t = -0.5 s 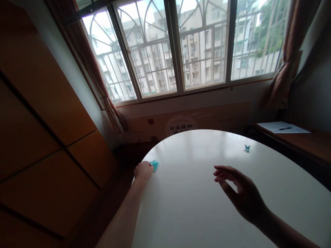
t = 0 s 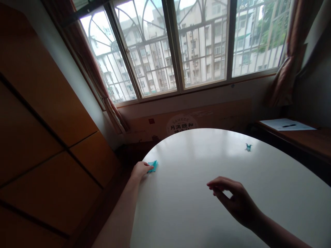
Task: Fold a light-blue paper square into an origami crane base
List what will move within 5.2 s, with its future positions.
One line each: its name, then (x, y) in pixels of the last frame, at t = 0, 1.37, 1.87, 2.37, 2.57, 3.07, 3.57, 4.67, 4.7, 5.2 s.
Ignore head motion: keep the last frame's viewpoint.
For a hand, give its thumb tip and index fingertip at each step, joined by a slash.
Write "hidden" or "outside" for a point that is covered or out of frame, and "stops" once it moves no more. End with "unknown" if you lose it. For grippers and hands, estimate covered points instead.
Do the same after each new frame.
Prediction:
stack of colored paper squares: (152, 169) (154, 165) (155, 162) (179, 164) (197, 184) (206, 186) (203, 185) (205, 192) stops
light-blue paper square: (153, 166) (186, 178) stops
left hand: (152, 164)/(149, 168) (155, 167)/(150, 167) (156, 165)/(153, 166) (179, 169)/(178, 160) (200, 188)/(197, 174) (195, 188)/(199, 189) (195, 187)/(196, 182) (198, 195)/(202, 192) (198, 195)/(202, 192) (196, 193)/(201, 196)
right hand: (214, 188)/(208, 189) (220, 181)/(214, 181) (218, 181)/(213, 181) (210, 183)/(208, 165) (206, 195)/(205, 179) (213, 187)/(214, 190) (210, 194)/(209, 192) (213, 195)/(210, 193) (213, 195)/(209, 192) (213, 194)/(210, 196)

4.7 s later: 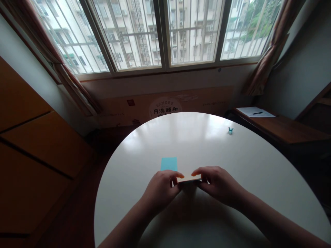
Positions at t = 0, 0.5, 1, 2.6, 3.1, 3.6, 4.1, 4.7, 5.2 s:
stack of colored paper squares: (189, 180) (189, 179) (146, 149) (128, 149) stops
light-blue paper square: (169, 165) (169, 165) (169, 165) (169, 165) (186, 170) (186, 169) (189, 170) (191, 160) (190, 159)
left hand: (182, 184)/(185, 180) (180, 182)/(185, 185) (142, 149)/(144, 152) (187, 169)/(183, 160) (183, 171)/(182, 167) (183, 171)/(181, 168) (185, 169)/(186, 168) (190, 156)/(186, 152) (190, 157)/(187, 161)
right hand: (197, 182)/(193, 179) (198, 182)/(194, 184) (192, 176)/(187, 168) (200, 164)/(197, 160) unknown

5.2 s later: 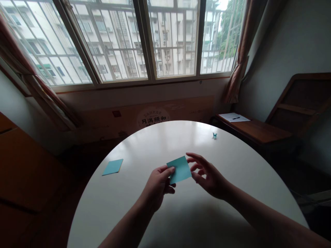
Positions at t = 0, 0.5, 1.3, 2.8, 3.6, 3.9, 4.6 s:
light-blue paper square: (179, 169) (185, 169) (190, 173) (199, 190) (200, 191) (200, 191) (200, 188)
left hand: (178, 168)/(176, 172) (183, 173)/(184, 175) (188, 176)/(187, 179) (188, 187)/(190, 180) (187, 186)/(190, 182) (187, 186)/(190, 182) (192, 184)/(190, 184)
right hand: (191, 172)/(187, 155) (190, 172)/(190, 164) (190, 171)/(188, 172) (192, 185)/(193, 189) stops

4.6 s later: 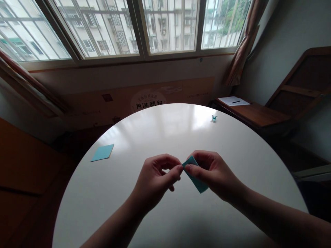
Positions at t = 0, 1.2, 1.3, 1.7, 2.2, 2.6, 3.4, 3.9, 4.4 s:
light-blue paper square: (195, 174) (191, 173) (190, 173) (187, 168) (188, 176) (178, 165) (183, 168) stops
left hand: (186, 170)/(183, 171) (185, 168)/(181, 170) (185, 167)/(181, 170) (182, 163)/(177, 167) (183, 163)/(181, 164) (174, 155)/(173, 159) (181, 159)/(181, 164) (183, 164)/(181, 166) (182, 161)/(180, 167)
right hand: (186, 173)/(188, 174) (189, 159)/(188, 161) (189, 159)/(189, 162) (185, 160)/(183, 162) (180, 168)/(181, 169) (184, 168)/(182, 167) (187, 172)/(185, 166) (184, 166)/(181, 164) (185, 160)/(185, 164)

